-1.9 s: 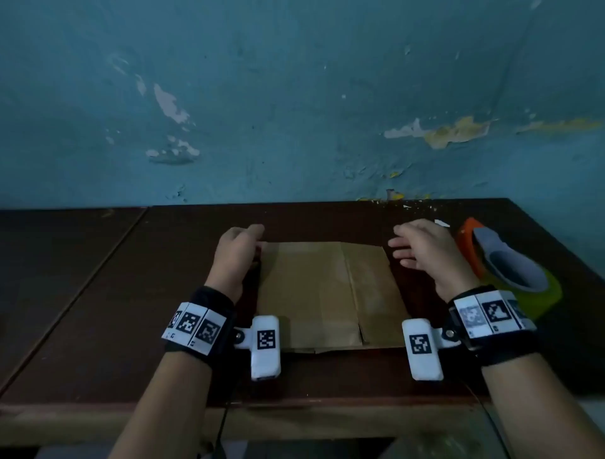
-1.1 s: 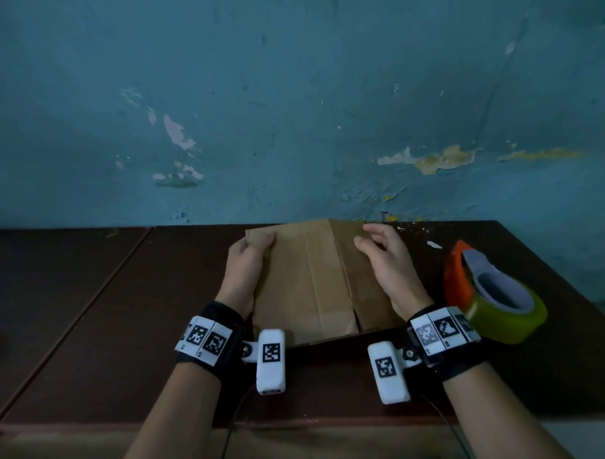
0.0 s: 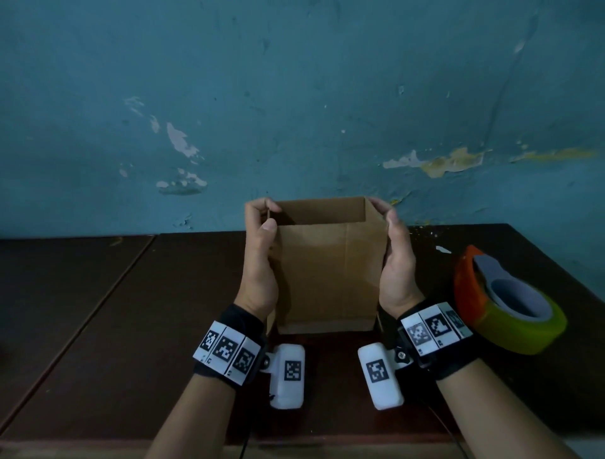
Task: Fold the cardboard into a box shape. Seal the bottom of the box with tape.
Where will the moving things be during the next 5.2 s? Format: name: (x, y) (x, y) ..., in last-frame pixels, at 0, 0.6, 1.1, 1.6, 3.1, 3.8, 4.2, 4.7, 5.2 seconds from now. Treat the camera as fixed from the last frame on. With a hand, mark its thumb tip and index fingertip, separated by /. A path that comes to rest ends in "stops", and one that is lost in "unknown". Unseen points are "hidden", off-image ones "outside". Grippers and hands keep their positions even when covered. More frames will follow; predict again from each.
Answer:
brown cardboard box: (328, 268) (327, 270) (326, 273) (327, 277) (326, 291) (328, 291) stops
left hand: (277, 221)/(282, 213) (267, 222)/(298, 220) (267, 224)/(311, 239) (269, 234)/(310, 242) (304, 261)/(297, 252) (299, 258)/(301, 247) (296, 263)/(308, 251) stops
right hand: (384, 209)/(361, 204) (381, 210)/(359, 206) (377, 221)/(360, 216) (359, 240)/(358, 222) (350, 255)/(344, 242) (352, 259)/(354, 246) (354, 259)/(350, 250) (352, 258)/(351, 248) (452, 211)/(454, 220)

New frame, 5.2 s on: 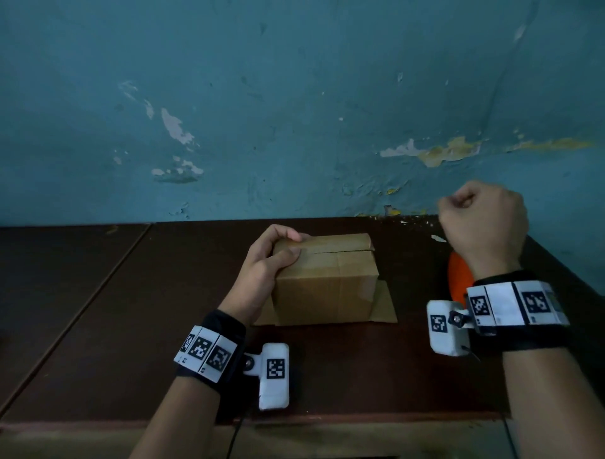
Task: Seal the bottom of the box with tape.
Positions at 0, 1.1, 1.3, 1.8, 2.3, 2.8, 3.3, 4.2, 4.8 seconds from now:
brown cardboard box: (326, 279) (334, 276) (334, 276) (337, 276) (342, 282) stops
orange tape dispenser with tape roll: (492, 284) (497, 281) (496, 279) (422, 192) (349, 210) (343, 209) (342, 210) (330, 218) (331, 219)
left hand: (295, 250)/(300, 239) (304, 246)/(310, 237) (304, 246)/(309, 236) (309, 248)/(307, 238) (315, 246)/(313, 239) (314, 246)/(314, 240) (269, 220)/(289, 228) (264, 254)/(271, 257) (268, 253)/(269, 258)
right hand: (447, 198)/(449, 208) (443, 295)/(482, 263) (445, 286)/(484, 271) (459, 150)/(450, 180) (384, 169)/(380, 187) (361, 218)/(358, 185) (357, 231)/(358, 208) (354, 227)/(354, 203) (357, 231)/(356, 211)

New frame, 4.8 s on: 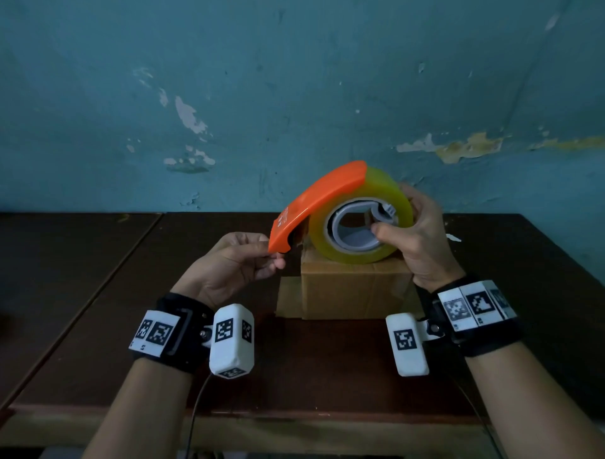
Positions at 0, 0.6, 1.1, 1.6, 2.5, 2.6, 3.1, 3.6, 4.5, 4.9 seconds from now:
orange tape dispenser with tape roll: (350, 213) (356, 212) (358, 212) (363, 210) (362, 210) (360, 211) stops
left hand: (282, 246)/(282, 251) (262, 250)/(254, 257) (296, 272)/(293, 280) (294, 286)/(290, 286) (270, 243)/(266, 239) (261, 238)/(249, 235) (247, 244)/(225, 242) (294, 266)/(274, 256) (297, 273)/(287, 266) (304, 261)/(305, 237)

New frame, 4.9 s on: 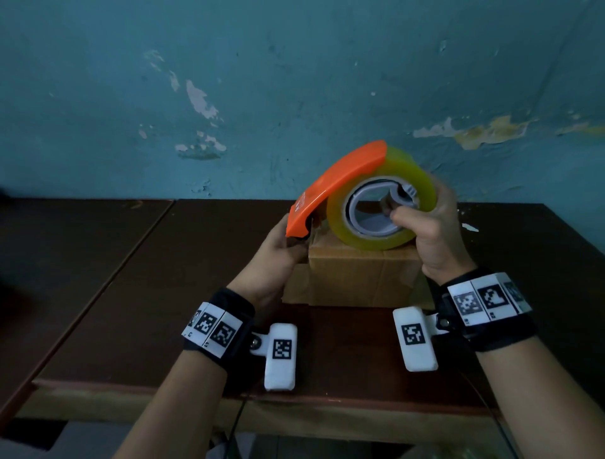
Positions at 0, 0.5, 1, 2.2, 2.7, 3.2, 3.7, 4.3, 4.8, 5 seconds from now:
orange tape dispenser with tape roll: (370, 196) (369, 196) (368, 196) (383, 196) (420, 192) (434, 192) stops
left hand: (315, 248)/(316, 224) (321, 238)/(321, 211) (352, 240)/(336, 208) (347, 251)/(330, 220) (347, 250)/(333, 218) (349, 250)/(332, 215) (347, 250)/(319, 219) (344, 249)/(332, 243) (343, 251)/(333, 225) (346, 251)/(337, 230)
right hand: (388, 212)/(381, 193) (389, 212)/(380, 193) (387, 213)/(380, 193) (399, 212)/(400, 187) (433, 209)/(433, 183) (447, 206)/(450, 177) (451, 203)/(452, 180) (452, 208)/(453, 187) (451, 209)/(448, 187) (450, 210)/(448, 186)

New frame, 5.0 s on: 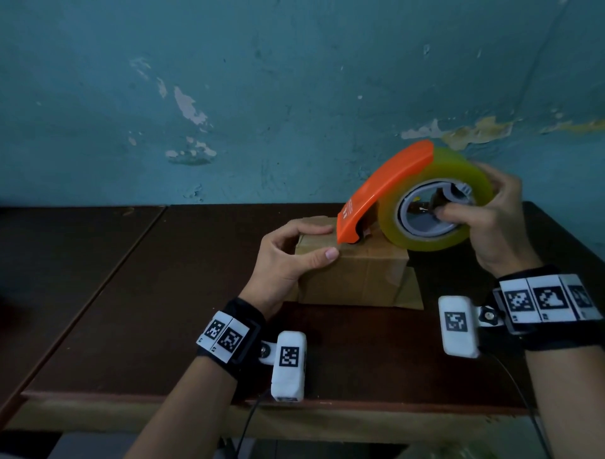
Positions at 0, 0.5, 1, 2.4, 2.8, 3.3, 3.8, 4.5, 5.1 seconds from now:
brown cardboard box: (351, 263) (351, 262) (350, 261) (337, 259) (338, 260) (337, 261) (337, 260) stops
orange tape dispenser with tape roll: (423, 197) (422, 195) (421, 195) (404, 192) (405, 192) (400, 192) (403, 194) (400, 195) (399, 191)
left hand: (335, 253)/(327, 233) (331, 252)/(328, 232) (328, 246)/(319, 212) (337, 266)/(321, 209) (335, 270)/(320, 207) (333, 266)/(321, 199) (330, 265)/(303, 194) (330, 265)/(304, 195) (303, 206)/(304, 200)
right hand: (436, 210)/(434, 187) (435, 209)/(437, 188) (436, 210)/(435, 187) (409, 205)/(435, 152) (417, 213)/(426, 157) (414, 212)/(414, 166) (416, 212)/(429, 175) (396, 214)/(389, 224) (399, 213)/(392, 223)

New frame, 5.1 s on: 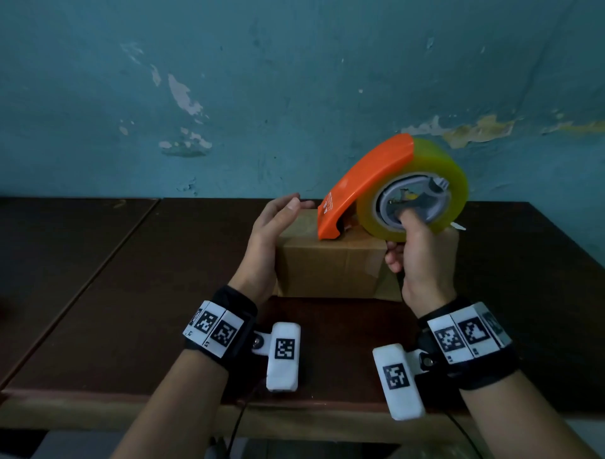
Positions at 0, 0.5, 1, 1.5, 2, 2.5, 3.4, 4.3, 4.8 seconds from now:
orange tape dispenser with tape roll: (399, 188) (397, 190) (402, 182) (412, 181) (415, 184) (414, 180) (417, 184) (410, 195) (409, 192)
left hand: (301, 201)/(301, 196) (267, 197)/(302, 205) (276, 206)/(299, 209) (282, 211)/(295, 208) (293, 219)/(298, 207) (297, 217)/(297, 206) (339, 192)/(326, 180) (374, 252)/(321, 222) (375, 253)/(322, 223)
right hand: (399, 211)/(392, 220) (396, 212)/(389, 218) (406, 200)/(399, 207) (421, 200)/(417, 205) (424, 201)/(426, 201) (425, 197)/(427, 195) (424, 201)/(428, 194) (414, 216)/(416, 214) (401, 210)/(396, 213)

